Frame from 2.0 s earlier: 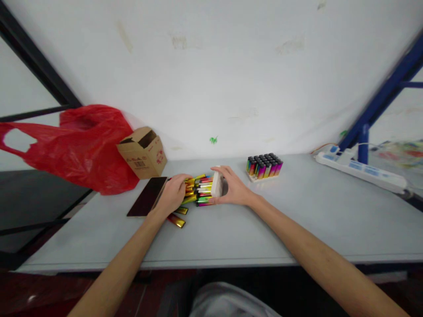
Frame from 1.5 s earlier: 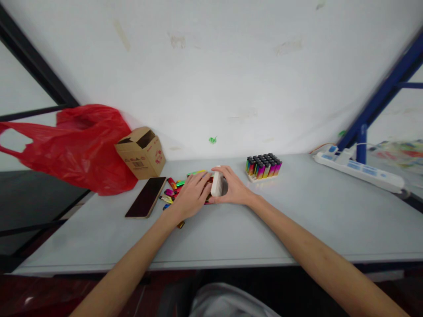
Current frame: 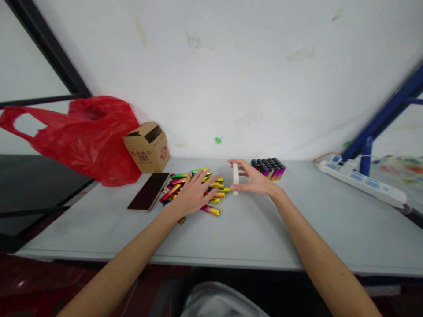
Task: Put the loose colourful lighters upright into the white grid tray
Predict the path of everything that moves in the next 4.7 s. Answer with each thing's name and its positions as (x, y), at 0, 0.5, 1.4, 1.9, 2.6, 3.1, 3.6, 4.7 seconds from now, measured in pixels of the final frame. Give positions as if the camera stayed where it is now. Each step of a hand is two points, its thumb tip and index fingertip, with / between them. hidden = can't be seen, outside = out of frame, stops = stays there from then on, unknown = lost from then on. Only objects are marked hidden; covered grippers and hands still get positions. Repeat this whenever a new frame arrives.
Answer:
white grid tray: (236, 179) (277, 187) (281, 171) stops
white grid tray: (272, 181) (272, 181) (268, 180) (254, 187) (246, 182) (242, 178) (246, 180) (248, 179)
bunch of colourful lighters: (268, 168) (268, 168) (268, 171) (240, 175) (228, 179) (226, 184) stops
left hand: (215, 189)/(218, 179) (217, 191)/(219, 181) (277, 176)/(269, 163) (244, 162)/(233, 166) (227, 163)/(223, 163) (233, 168)/(234, 169) (221, 164)/(217, 171) (236, 178)/(239, 175)
right hand: (229, 190)/(227, 163) (275, 198)/(276, 176) (278, 179)/(282, 171) (235, 198)/(244, 163) (229, 197)/(231, 163) (229, 197)/(235, 161) (231, 199)/(235, 162) (232, 199)/(236, 161)

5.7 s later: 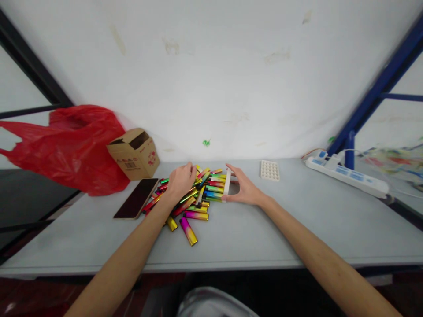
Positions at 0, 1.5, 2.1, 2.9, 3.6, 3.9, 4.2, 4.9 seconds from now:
white grid tray: (227, 182) (231, 183) (231, 183) (233, 182) (237, 185) (237, 185) (246, 185) (264, 170)
bunch of colourful lighters: (211, 186) (212, 187) (210, 189) (207, 187) (208, 188) (209, 188) (196, 193) (196, 193)
left hand: (196, 167)/(193, 173) (215, 178)/(222, 175) (223, 184)/(223, 183) (226, 190)/(229, 186) (228, 192)/(233, 186) (227, 192)/(234, 191) (226, 189)/(229, 189) (225, 187)/(226, 186)
right hand: (222, 201)/(225, 164) (226, 200)/(230, 163) (227, 199)/(230, 163) (228, 199)/(231, 163) (234, 201)/(233, 165) (234, 201)/(234, 165) (243, 199)/(241, 164) (249, 175)/(260, 161)

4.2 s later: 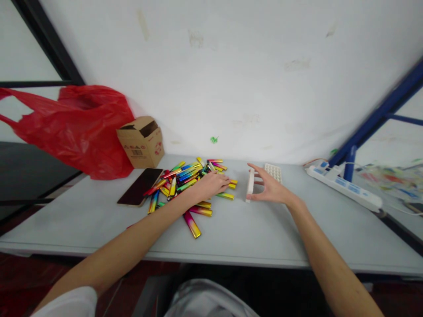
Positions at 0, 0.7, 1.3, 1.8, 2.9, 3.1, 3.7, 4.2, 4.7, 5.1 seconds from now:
white grid tray: (251, 185) (267, 173) (266, 177) (267, 183) (262, 178) (262, 180) (249, 184) (247, 185) (250, 183) (252, 180)
red and gold lighter: hidden hidden hidden hidden (156, 205) (184, 184) (195, 177) (185, 172) (174, 167) (205, 167)
left hand: (229, 186)/(232, 187) (229, 185)/(229, 185) (228, 186)/(230, 185) (227, 168)/(229, 168) (164, 209)/(162, 201) (188, 191)/(186, 185) (203, 178)/(204, 174) (182, 169)/(180, 169) (179, 155)/(178, 153) (216, 158)/(211, 158)
right hand: (247, 198)/(248, 164) (252, 176)/(263, 164) (261, 176)/(272, 173) (264, 180)/(268, 173) (248, 177)/(249, 169) (255, 187)/(260, 169) (250, 197)/(245, 178) (253, 197)/(251, 176) (256, 193)/(255, 171) (258, 186)/(259, 166)

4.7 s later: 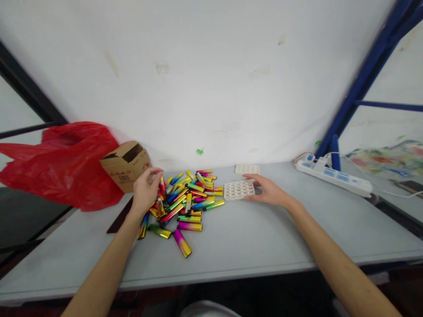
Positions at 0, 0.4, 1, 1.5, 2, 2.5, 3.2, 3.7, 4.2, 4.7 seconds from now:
red and gold lighter: (162, 187) (196, 173) (208, 186) (205, 195) (208, 197) (235, 189) (260, 184) (257, 187) stops
left hand: (165, 174)/(164, 173) (199, 172)/(196, 172) (212, 188)/(212, 190) (206, 179)/(209, 196) (206, 186)/(206, 196) (226, 182)/(227, 183) (251, 180)/(251, 175) (235, 182)/(235, 178) (208, 180)/(212, 177) (209, 177)/(210, 178)
right hand: (246, 199)/(242, 177) (247, 192)/(246, 171) (249, 201)/(244, 177) (249, 211)/(241, 186) (252, 206)/(243, 184) (252, 208)/(246, 179) (252, 206)/(249, 174) (250, 207)/(246, 184) stops

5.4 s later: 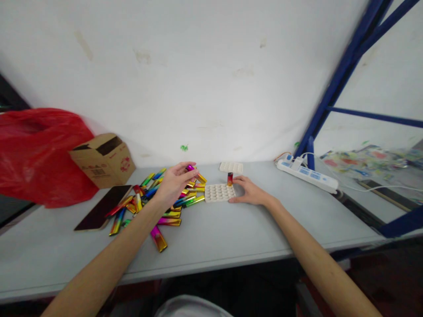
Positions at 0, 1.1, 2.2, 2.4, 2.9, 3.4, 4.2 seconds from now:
white grid tray: (220, 192) (220, 193) (215, 200) (214, 199) (215, 200) (207, 199) (207, 200)
magenta and gold lighter: (192, 171) (199, 188) (220, 188) stops
left hand: (199, 172)/(197, 167) (202, 180)/(200, 194) (220, 189)/(222, 186) (218, 189)/(221, 186) (220, 188)/(224, 183) (196, 170)/(198, 167) (184, 172)/(183, 173)
right hand: (230, 204)/(228, 184) (229, 204)/(227, 185) (221, 213)/(220, 190) (219, 213)/(217, 190) stops

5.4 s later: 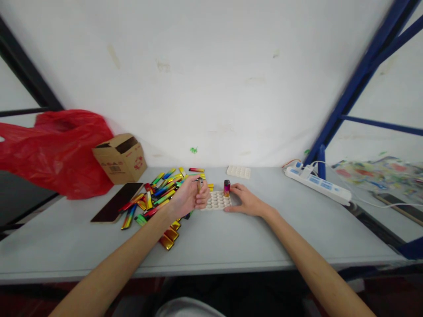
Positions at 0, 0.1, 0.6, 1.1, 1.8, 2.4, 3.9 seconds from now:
silver and gold lighter: (200, 186) (200, 186) (203, 190) (225, 190) stops
left hand: (202, 177)/(200, 192) (202, 178)/(199, 192) (204, 179)/(207, 190) (227, 191)/(228, 187) (226, 190)/(224, 183) (195, 178)/(193, 179) (209, 184)/(204, 197)

